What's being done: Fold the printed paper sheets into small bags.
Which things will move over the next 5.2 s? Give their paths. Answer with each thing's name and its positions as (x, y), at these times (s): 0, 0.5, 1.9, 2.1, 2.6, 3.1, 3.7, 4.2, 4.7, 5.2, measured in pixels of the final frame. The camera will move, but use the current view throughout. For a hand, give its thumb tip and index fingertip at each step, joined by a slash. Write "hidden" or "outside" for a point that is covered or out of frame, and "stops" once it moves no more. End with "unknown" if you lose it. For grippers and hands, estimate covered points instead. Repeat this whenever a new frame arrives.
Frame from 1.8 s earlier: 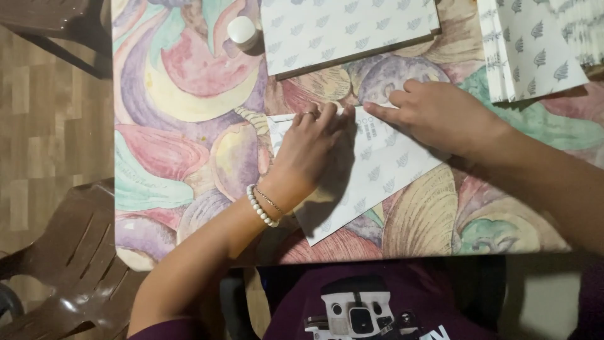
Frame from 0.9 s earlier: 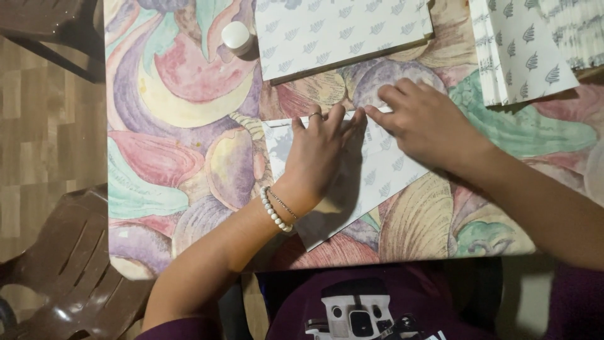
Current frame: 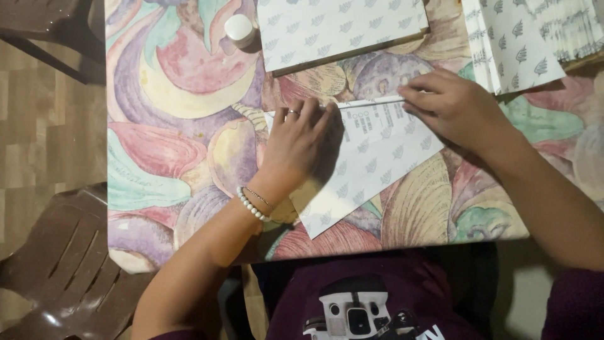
white leaf-printed paper sheet: (357, 158) (353, 158) (354, 156) (361, 151) (376, 73) (394, 145) (388, 146) (396, 128) (401, 107) (399, 110)
left hand: (312, 138)/(331, 105) (308, 140)/(323, 116) (363, 106)/(370, 88) (369, 101)/(373, 108) (302, 123)/(310, 75) (290, 135)/(290, 104) (299, 140)/(306, 136) (293, 141)/(305, 136) (284, 144)/(296, 119) (290, 135)/(296, 124)
right hand: (407, 111)/(400, 94) (408, 109)/(388, 99) (482, 87)/(462, 50) (481, 72)/(476, 31) (405, 126)/(444, 35) (414, 109)/(360, 82) (389, 128)/(355, 104) (450, 95)/(501, 29) (441, 110)/(445, 73) (439, 112)/(440, 76)

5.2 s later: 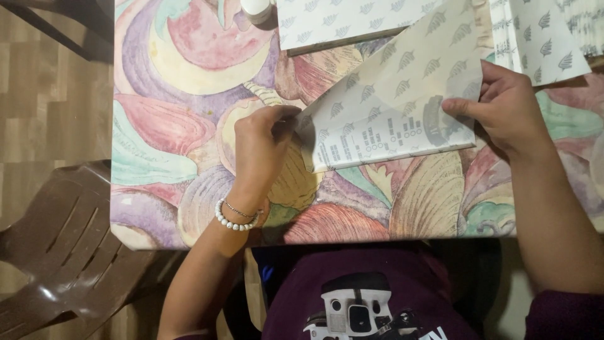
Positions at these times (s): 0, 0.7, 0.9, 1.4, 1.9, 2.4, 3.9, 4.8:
white leaf-printed paper sheet: (404, 102) (388, 112) (387, 113) (405, 132) (391, 128) (389, 131) (386, 132) (394, 130)
left hand: (293, 122)/(299, 111) (288, 122)/(298, 118) (295, 130)/(306, 127) (315, 174)/(317, 169) (312, 174)/(314, 169) (309, 174)/(308, 174) (293, 189)/(336, 162) (316, 191)/(329, 169)
right hand: (443, 106)/(447, 70) (367, 190)/(361, 177) (351, 201)/(349, 172) (350, 209)/(346, 178) (366, 168)/(359, 164) (395, 163)/(390, 157) (428, 104)/(439, 84) (423, 158)/(415, 152)

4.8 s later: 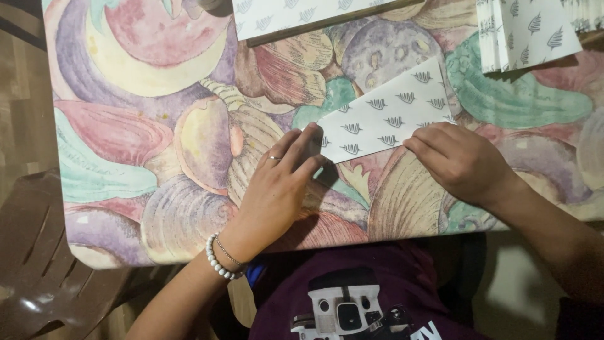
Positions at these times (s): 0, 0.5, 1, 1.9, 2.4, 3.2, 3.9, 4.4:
white leaf-printed paper sheet: (385, 118) (387, 120) (383, 119) (387, 118) (383, 119) (380, 125) (545, 18) outside
left hand: (304, 188)/(317, 165) (304, 180)/(322, 164) (308, 183)/(332, 163) (321, 203)/(357, 155) (305, 192)/(334, 150) (299, 177)/(329, 150) (283, 182)/(261, 135) (280, 165)/(257, 108)
right hand: (417, 146)/(408, 140) (422, 151)/(410, 145) (388, 169)/(369, 124) (412, 129)/(411, 124) (377, 146)/(360, 113) (387, 102)/(381, 86) (518, 9)/(504, 16) outside

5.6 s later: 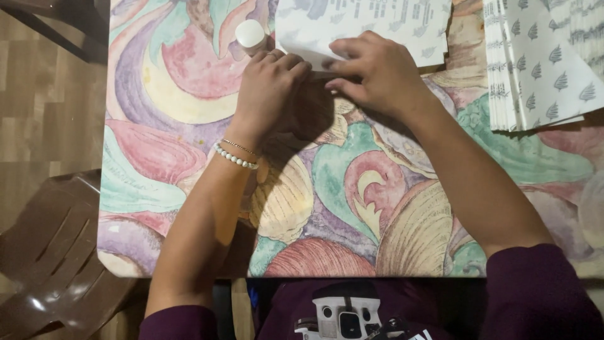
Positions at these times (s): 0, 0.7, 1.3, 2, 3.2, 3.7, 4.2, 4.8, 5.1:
white leaf-printed paper sheet: (359, 24) (346, 23) (351, 23) (364, 22) (365, 159) (386, 126) (375, 125) (381, 111) (372, 108)
left hand: (297, 79)/(303, 77) (321, 62)/(316, 50) (315, 57)/(311, 72) (321, 42)/outside (316, 130)/(307, 118) (288, 112)/(293, 104) (298, 116)/(280, 80) (289, 114)/(291, 97) (293, 116)/(283, 92)
right hand: (329, 87)/(326, 68) (332, 58)/(341, 50) (347, 44)/(347, 37) (345, 49)/(347, 45) (351, 200)/(335, 179) (424, 118)/(464, 44) (414, 119)/(437, 92) (414, 118)/(431, 98) (405, 128)/(428, 98)

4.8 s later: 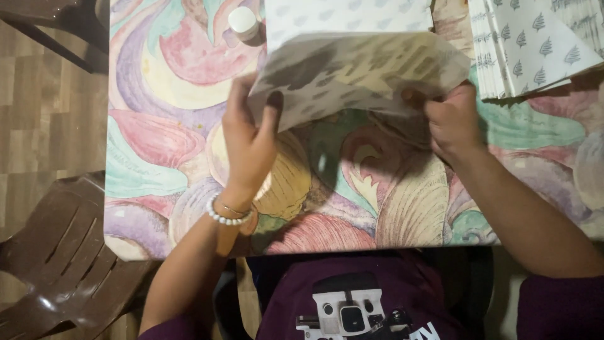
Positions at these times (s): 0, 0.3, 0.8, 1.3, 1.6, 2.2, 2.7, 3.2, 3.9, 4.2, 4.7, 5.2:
white leaf-printed paper sheet: (351, 74) (343, 74) (338, 61) (336, 68) (337, 69) (340, 76) (329, 66) (323, 71) (349, 171) (349, 172) (352, 174) (354, 179)
left hand: (273, 93)/(274, 76) (277, 94)/(266, 71) (261, 97)/(267, 87) (259, 90)/(255, 74) (258, 94)/(256, 76) (257, 99)/(259, 82) (262, 98)/(262, 84) (253, 97)/(262, 84) (295, 116)/(296, 117) (293, 121)/(297, 113) (283, 122)/(293, 117) (293, 139)/(294, 133)
right hand: (395, 95)/(410, 76) (388, 106)/(408, 76) (404, 89)/(436, 39) (398, 96)/(432, 36) (400, 88)/(420, 44) (392, 96)/(397, 82) (364, 33)/outside (353, 24)/(361, 31) (334, 114)/(331, 112) (334, 117)/(332, 115) (347, 125)/(338, 120) (353, 129)/(333, 122)

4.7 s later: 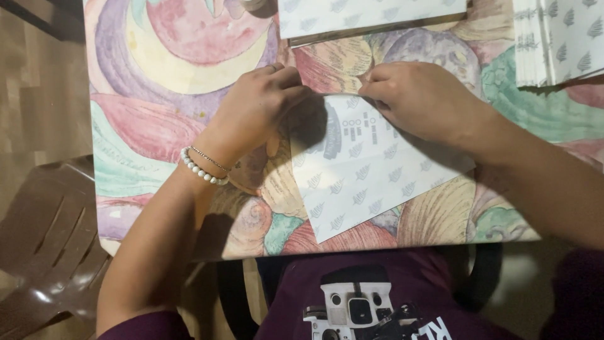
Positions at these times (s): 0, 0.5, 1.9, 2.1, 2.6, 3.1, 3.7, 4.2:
left hand: (297, 99)/(308, 94) (306, 119)/(308, 112) (302, 131)/(317, 110) (307, 130)/(312, 116) (312, 134)/(335, 100) (321, 134)/(331, 111) (339, 148)/(346, 105) (344, 134)/(353, 100)
right hand: (369, 104)/(358, 97) (376, 108)/(353, 100) (368, 113)/(326, 100) (388, 109)/(367, 106) (400, 109)/(348, 99) (402, 115)/(373, 105) (450, 114)/(421, 107) (440, 107)/(426, 102)

